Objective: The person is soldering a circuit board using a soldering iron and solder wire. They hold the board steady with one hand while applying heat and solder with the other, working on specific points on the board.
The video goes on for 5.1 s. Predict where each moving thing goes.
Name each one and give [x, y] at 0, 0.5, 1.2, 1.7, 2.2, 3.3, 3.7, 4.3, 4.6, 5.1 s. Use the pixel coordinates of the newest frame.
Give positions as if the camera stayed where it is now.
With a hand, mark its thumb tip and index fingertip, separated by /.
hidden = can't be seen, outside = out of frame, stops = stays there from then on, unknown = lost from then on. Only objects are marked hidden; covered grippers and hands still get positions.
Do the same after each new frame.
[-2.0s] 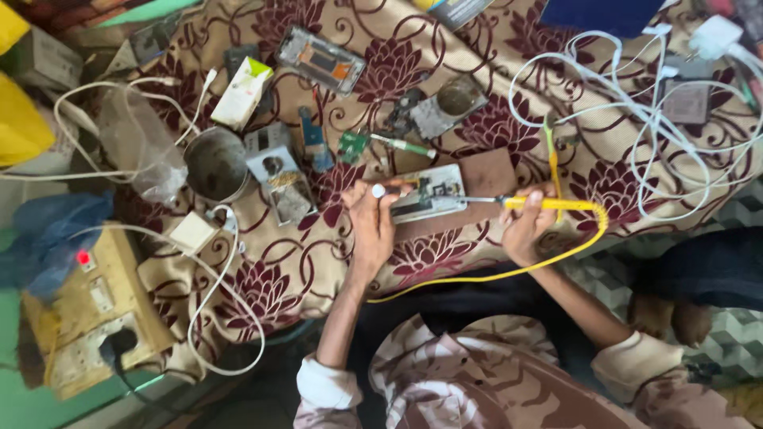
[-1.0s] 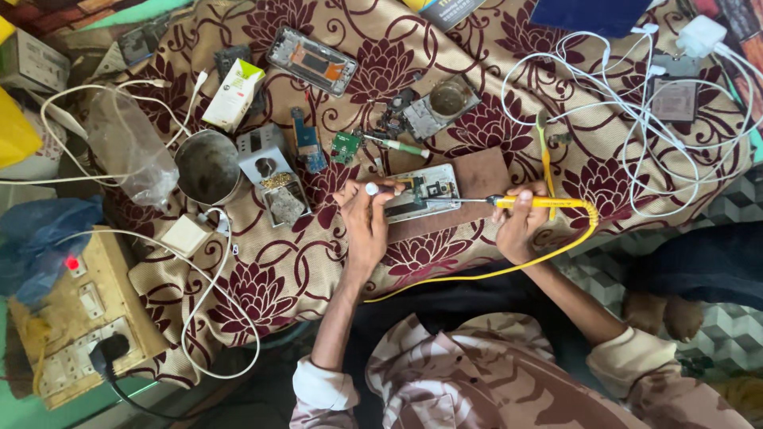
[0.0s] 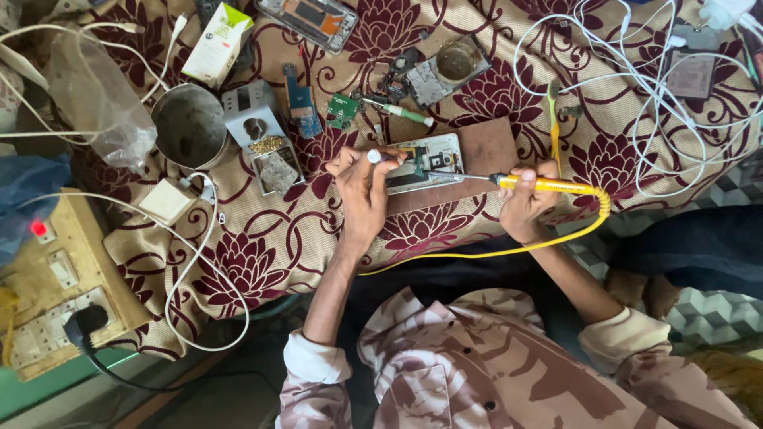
yellow soldering iron: [510, 181] [486, 187] [469, 159] [486, 157] [477, 156] [485, 172] [508, 181] [526, 80] [506, 75] [499, 71]
small screwdriver with white cap: [374, 157] [377, 161] [378, 168] stops
left hand: [384, 161]/[398, 163] [388, 165]/[396, 166] [391, 174]/[395, 176] [392, 180]/[395, 181] [394, 175]/[401, 177] [396, 178]/[401, 181] [392, 170]/[400, 171] [392, 176]/[399, 177] [392, 175]/[400, 175] [390, 181]/[397, 182]
right hand: [526, 170]/[523, 174] [486, 175]/[501, 188] [442, 143]/[467, 166] [462, 147]/[482, 169] [453, 146]/[473, 169] [461, 156]/[479, 172] [506, 172]/[518, 180] [519, 74]/[523, 81] [507, 58]/[511, 75] [492, 62]/[498, 77]

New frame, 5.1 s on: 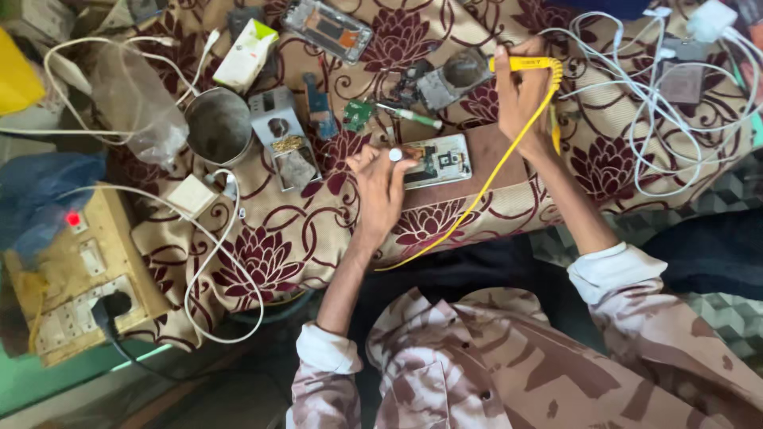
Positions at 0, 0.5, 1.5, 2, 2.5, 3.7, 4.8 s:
yellow soldering iron: [505, 64] [572, 124] [520, 175] [520, 174] [496, 158] [520, 58] [534, 159]
right hand: [499, 56]/[505, 70] [596, 118]/[571, 127] [535, 170]/[523, 169] [531, 166]/[521, 170] [487, 148]/[495, 162] [503, 47]/[509, 66] [552, 150]/[539, 151]

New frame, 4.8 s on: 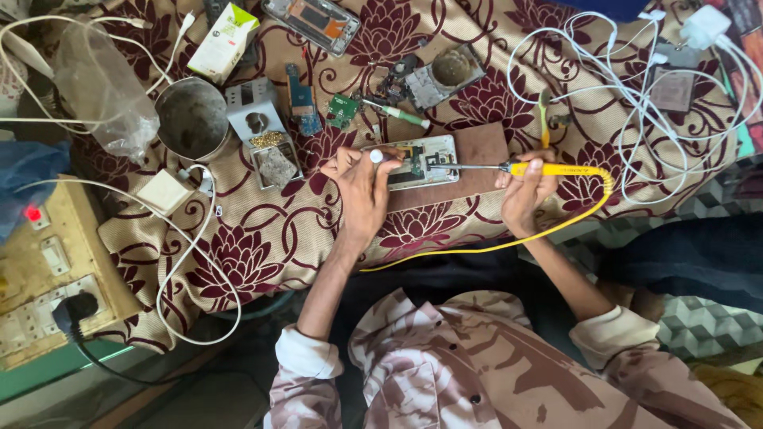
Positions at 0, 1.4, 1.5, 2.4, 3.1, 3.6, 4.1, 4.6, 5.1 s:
yellow soldering iron: [520, 168] [504, 171] [503, 170] [508, 173] [508, 172] [505, 171] [502, 170] [501, 172] [500, 178]
right hand: [539, 160]/[525, 160] [510, 164]/[506, 166] [509, 162]/[505, 164] [516, 160]/[507, 159] [519, 162]/[512, 163] [516, 165]/[509, 165] [516, 160]/[510, 162] [514, 163]/[509, 166] [506, 169]/[507, 174]

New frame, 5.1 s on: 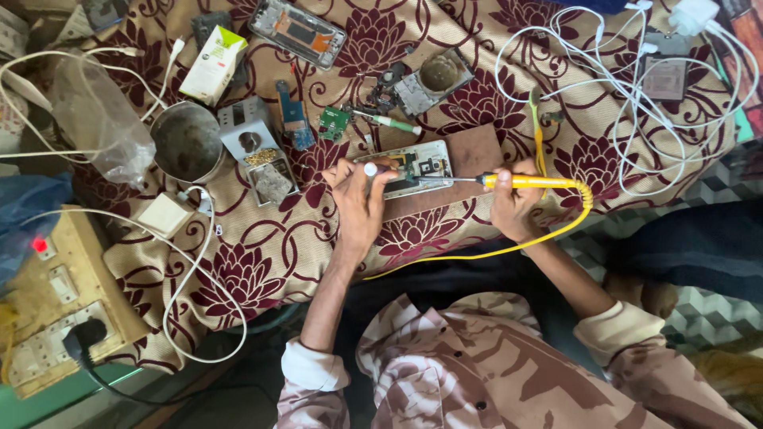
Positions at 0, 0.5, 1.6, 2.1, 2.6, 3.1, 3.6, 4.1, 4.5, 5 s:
yellow soldering iron: [496, 180] [488, 187] [507, 75] [495, 61] [527, 116] [509, 176] [500, 176] [507, 173] [502, 173] [500, 173]
right hand: [501, 171]/[502, 176] [473, 178]/[487, 188] [499, 62]/[500, 78] [476, 52]/[483, 60] [534, 107]/[523, 114] [520, 158]/[510, 161] [511, 160]/[503, 165] stops

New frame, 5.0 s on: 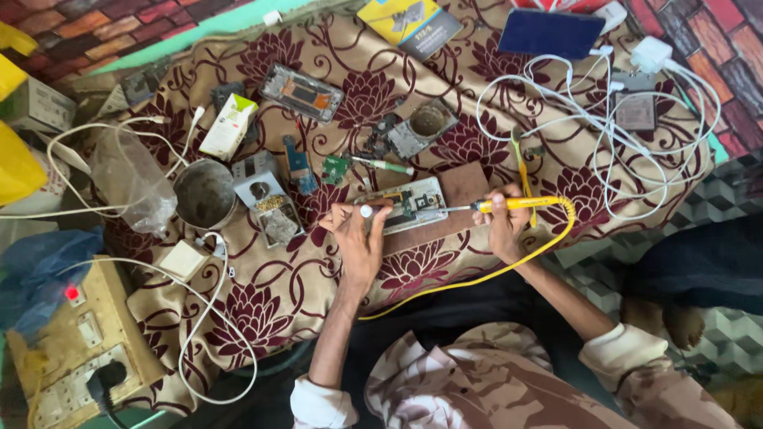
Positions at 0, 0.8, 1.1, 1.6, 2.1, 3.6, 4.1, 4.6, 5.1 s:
yellow soldering iron: [489, 205] [491, 207] [489, 206] [491, 207] [490, 207] [463, 197] [492, 151] [478, 123] [482, 133]
right hand: [497, 191]/[491, 197] [495, 188]/[494, 196] [497, 189]/[496, 195] [496, 191]/[494, 198] [500, 193]/[495, 199] [445, 191]/[460, 203] [481, 144]/[484, 152] [462, 112]/[469, 128] [478, 124]/[476, 127]

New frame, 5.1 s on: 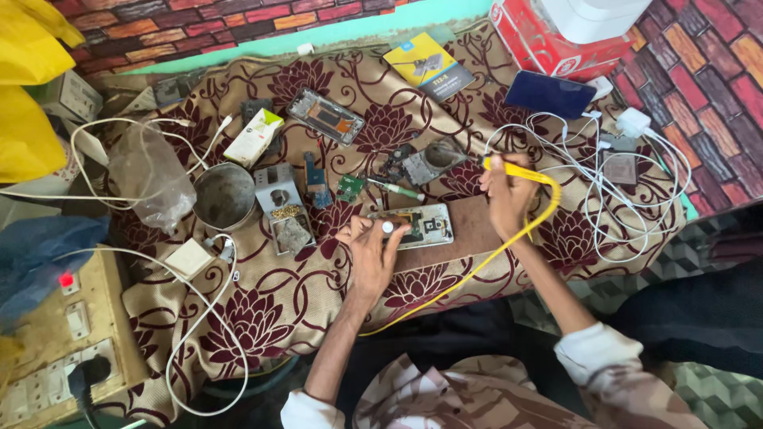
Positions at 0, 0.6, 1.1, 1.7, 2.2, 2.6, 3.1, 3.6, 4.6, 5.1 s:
yellow soldering iron: [498, 166] [504, 232] [497, 235] [495, 237] [479, 220] [482, 217] [489, 220] [487, 156] [521, 197] [501, 234]
right hand: [496, 157]/[493, 161] [522, 217]/[506, 222] [512, 223]/[498, 227] [502, 225]/[502, 238] [461, 213]/[477, 227] [461, 210]/[475, 225] [473, 206]/[480, 224] [476, 144]/[478, 158] [521, 198]/[523, 190] [514, 221]/[503, 228]

